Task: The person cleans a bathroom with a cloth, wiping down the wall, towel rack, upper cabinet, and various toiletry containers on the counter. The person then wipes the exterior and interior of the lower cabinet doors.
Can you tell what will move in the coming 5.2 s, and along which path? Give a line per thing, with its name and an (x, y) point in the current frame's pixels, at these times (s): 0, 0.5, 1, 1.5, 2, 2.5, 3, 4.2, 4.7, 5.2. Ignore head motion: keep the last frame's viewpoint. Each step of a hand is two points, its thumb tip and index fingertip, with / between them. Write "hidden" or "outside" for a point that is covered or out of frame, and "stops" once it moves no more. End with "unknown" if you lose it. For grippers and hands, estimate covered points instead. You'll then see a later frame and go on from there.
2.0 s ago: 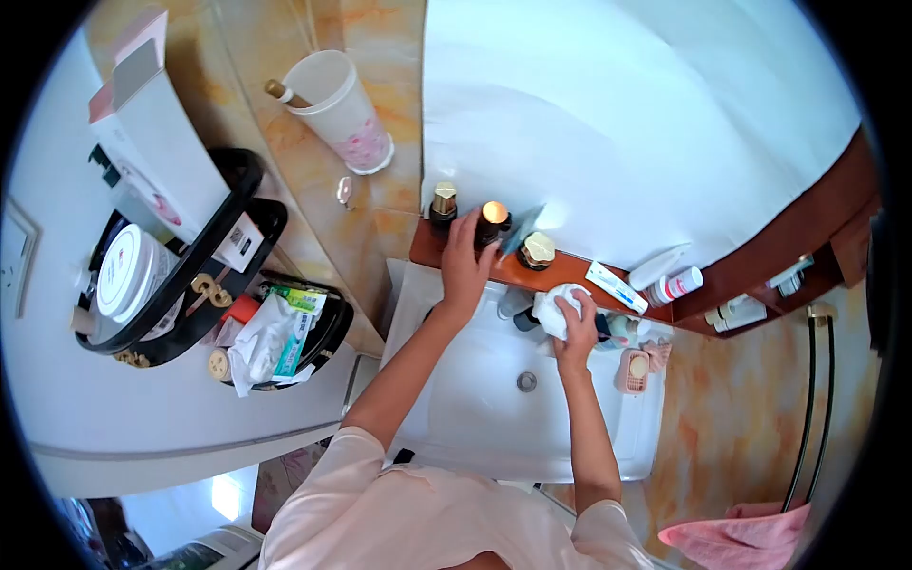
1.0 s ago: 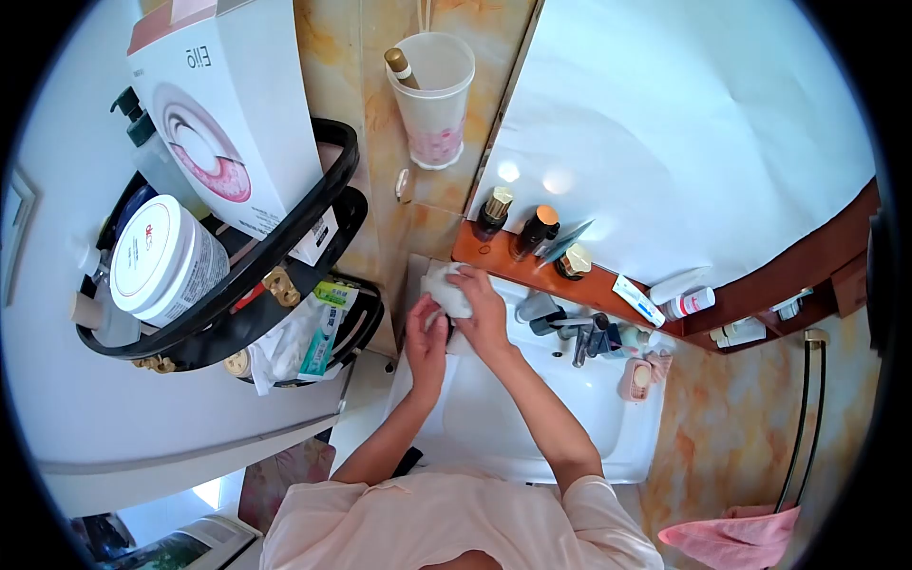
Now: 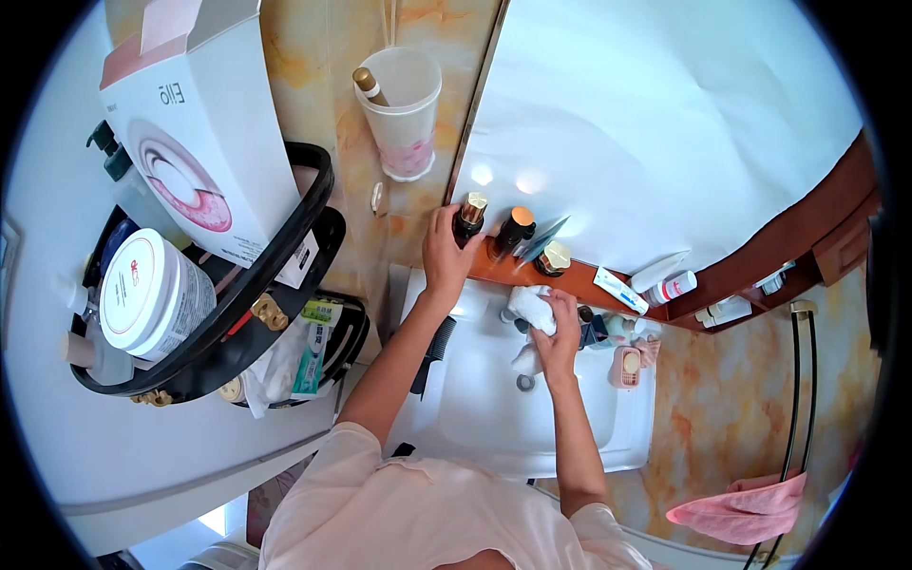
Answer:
white cleaning cloth: (532, 312) (523, 287) (497, 318) (589, 328) (549, 305) (553, 309) (557, 367) (557, 543) (570, 518) (598, 479)
dark bottle with pale gold cap: (469, 219) (486, 303) (488, 356) (465, 224) (477, 223) (482, 222) (485, 224) (485, 224) hidden hidden
left hand: (480, 235)/(458, 208) (499, 325)/(489, 283) (480, 332)/(480, 302) (481, 242)/(462, 210) (487, 236)/(469, 208) (491, 239)/(476, 209) (527, 382)/(521, 354) (561, 564)/(561, 541) (505, 516)/(509, 505) (474, 478)/(477, 469)
right hand: (539, 325)/(547, 296) (523, 304)/(534, 262) (502, 347)/(503, 309) (593, 339)/(605, 309) (554, 326)/(561, 297) (559, 332)/(566, 301) (550, 379)/(564, 358) (552, 549)/(556, 535) (574, 518)/(581, 508) (607, 478)/(615, 473)

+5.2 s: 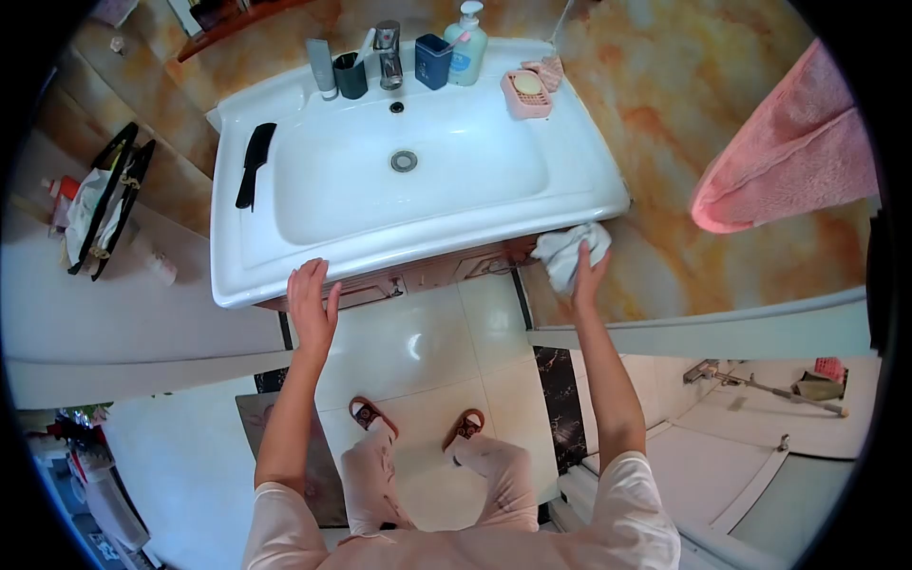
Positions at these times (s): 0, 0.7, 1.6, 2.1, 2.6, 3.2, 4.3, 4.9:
white cleaning cloth: (569, 251) (579, 238) (508, 258) (527, 263) (398, 289) (293, 311) (361, 306) (296, 331)
left hand: (335, 281)/(324, 259) (338, 281)/(324, 261) (308, 319)/(302, 311) (302, 324)/(299, 315) (334, 313)/(331, 305) (279, 344)/(274, 337) (322, 323)/(321, 317) (298, 334)/(282, 326)
right hand: (579, 241)/(592, 237) (567, 245)/(593, 233) (497, 259)/(518, 252) (525, 261)/(534, 253) (400, 288)/(391, 287) (297, 317)/(284, 316) (364, 305)/(353, 305) (390, 300)/(375, 300)

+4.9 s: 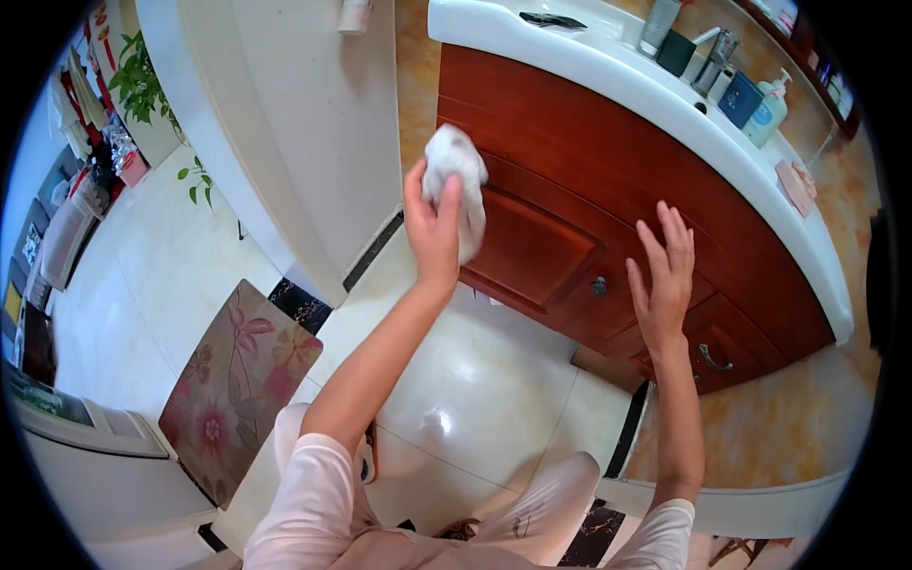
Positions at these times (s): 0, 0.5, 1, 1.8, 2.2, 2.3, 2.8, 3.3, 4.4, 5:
white cleaning cloth: (456, 178) (435, 255) (507, 300) (502, 273) (507, 224) (517, 206) (544, 282) (571, 260) (570, 279) (557, 340)
left hand: (458, 180)/(441, 158) (443, 247)/(418, 236) (502, 284)/(483, 279) (522, 295)/(511, 266) (506, 240)/(512, 207) (520, 225)/(524, 188) (542, 295)/(565, 282) (567, 278)/(591, 260) (562, 289)/(576, 272) (543, 343)/(550, 326)
right hand: (637, 258)/(640, 223) (639, 261)/(631, 243) (641, 265)/(631, 245) (648, 271)/(634, 252) (649, 269)/(635, 252) (648, 269)/(635, 252) (648, 270)/(635, 252) (646, 272)/(634, 254) (646, 271)/(632, 255) (540, 372)/(560, 351)

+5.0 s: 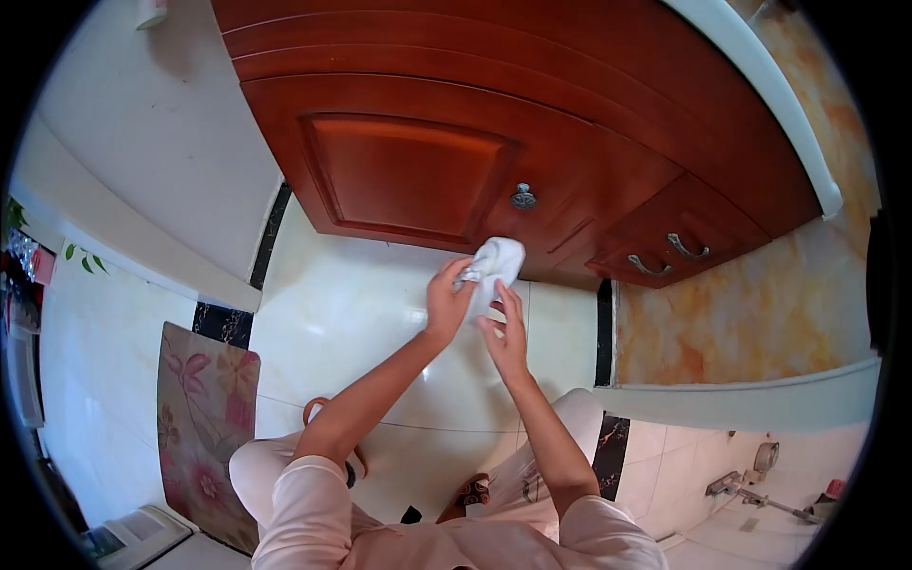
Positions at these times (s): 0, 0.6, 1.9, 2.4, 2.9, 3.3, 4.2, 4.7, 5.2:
white cleaning cloth: (492, 271) (503, 268) (542, 228) (541, 313) (553, 301) (581, 174) (654, 223) (574, 239) (584, 238)
red-brown wooden cabinet door: (402, 174) (402, 174) (402, 174) (402, 174) (402, 174) (402, 174) (402, 174) (402, 174) (393, 196)
left hand: (476, 280)/(477, 257) (491, 217)/(492, 195) (518, 217)/(513, 195) (534, 346)/(534, 330) (536, 331)/(542, 312) (488, 215)/(494, 201) (537, 195)/(509, 212) (538, 196)/(512, 210) (526, 262)/(498, 266)
right hand: (484, 316)/(500, 284) (513, 260)/(512, 251) (543, 235)/(553, 210) (551, 334)/(550, 318) (541, 325)/(566, 293) (579, 204)/(590, 176) (660, 227)/(685, 210) (576, 240)/(583, 220) (595, 237)/(605, 210)

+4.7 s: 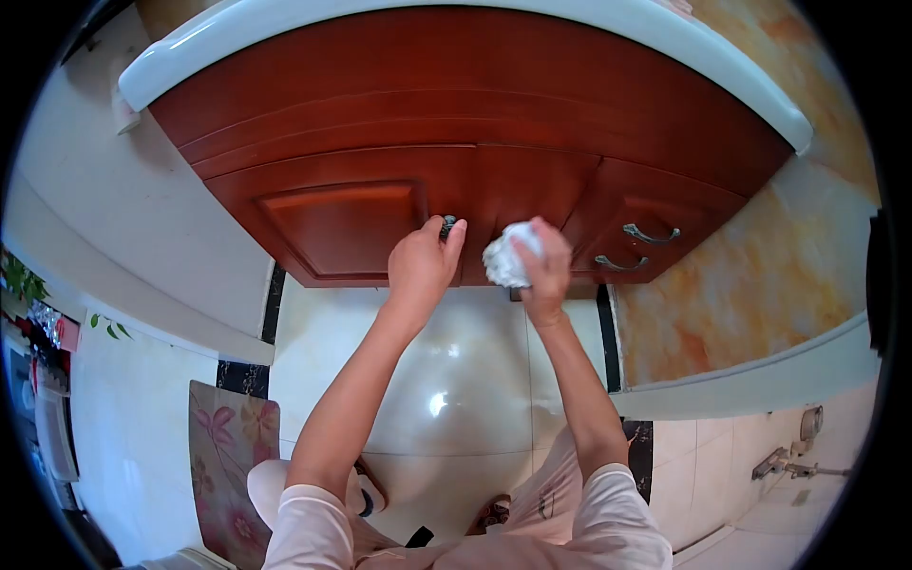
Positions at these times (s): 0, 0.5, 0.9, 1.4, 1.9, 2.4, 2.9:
white cleaning cloth: (513, 255) (509, 253) (349, 370) (188, 230) (152, 438) (167, 235) (170, 415)
red-brown wooden cabinet door: (351, 227) (338, 250) (305, 278) (288, 322) (241, 310) (215, 356) (215, 328)
left hand: (462, 224)/(445, 241) (451, 287)/(432, 295) (395, 387)/(390, 373) (303, 423)/(306, 429) (191, 414)/(211, 419) (127, 429)/(145, 399) (128, 440)/(137, 389)
right hand: (518, 255)/(513, 235) (522, 249)/(520, 221) (376, 400)/(302, 362) (189, 228)/(180, 213) (162, 439)/(133, 411) (171, 253)/(160, 224) (178, 415)/(159, 411)

